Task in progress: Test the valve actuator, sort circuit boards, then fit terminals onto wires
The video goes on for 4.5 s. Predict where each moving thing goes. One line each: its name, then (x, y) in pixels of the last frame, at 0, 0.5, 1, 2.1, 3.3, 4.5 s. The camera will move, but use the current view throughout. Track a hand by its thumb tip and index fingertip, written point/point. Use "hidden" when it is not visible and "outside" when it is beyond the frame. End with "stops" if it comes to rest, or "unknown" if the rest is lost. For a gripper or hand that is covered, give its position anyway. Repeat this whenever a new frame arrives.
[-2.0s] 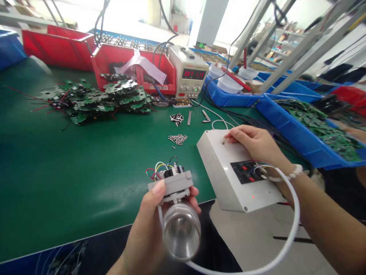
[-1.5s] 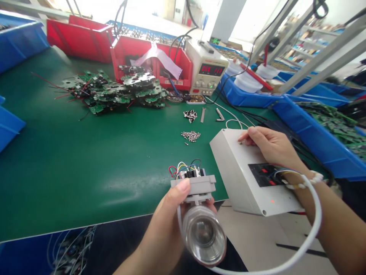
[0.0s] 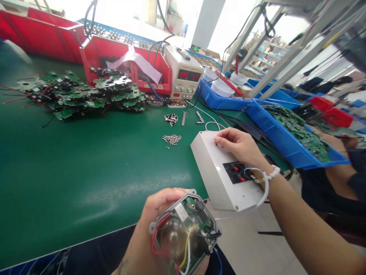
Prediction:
grey valve actuator with metal valve: (183, 233) (175, 213) (178, 213) (180, 226) (172, 213) (181, 220)
white actuator cable: (263, 200) (265, 225) (266, 224) (263, 200) (268, 230) (268, 226)
left hand: (181, 211)/(174, 195) (170, 191)/(181, 188) (168, 186)/(184, 187) (193, 227)/(175, 192) (165, 188)/(179, 186) (152, 191)/(189, 196)
right hand: (213, 139)/(215, 140) (212, 139)/(214, 136) (212, 139)/(214, 137) (215, 134)/(214, 139) (215, 133)/(214, 140) (216, 130)/(216, 141)

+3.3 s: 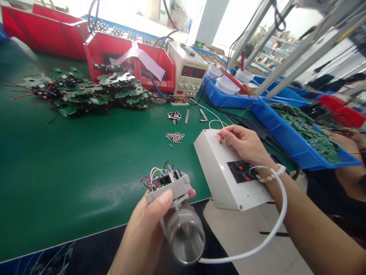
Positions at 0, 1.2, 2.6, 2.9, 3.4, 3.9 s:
grey valve actuator with metal valve: (176, 210) (184, 217) (190, 218) stops
white actuator cable: (274, 231) (273, 227) (273, 221) (270, 220) (270, 215) (271, 216)
left hand: (169, 185)/(182, 184) (156, 188)/(193, 194) (168, 192)/(198, 199) (171, 189)/(202, 200) (174, 189)/(203, 200) (171, 186)/(205, 201)
right hand: (220, 131)/(219, 138) (220, 128)/(220, 140) (218, 134)/(218, 136) stops

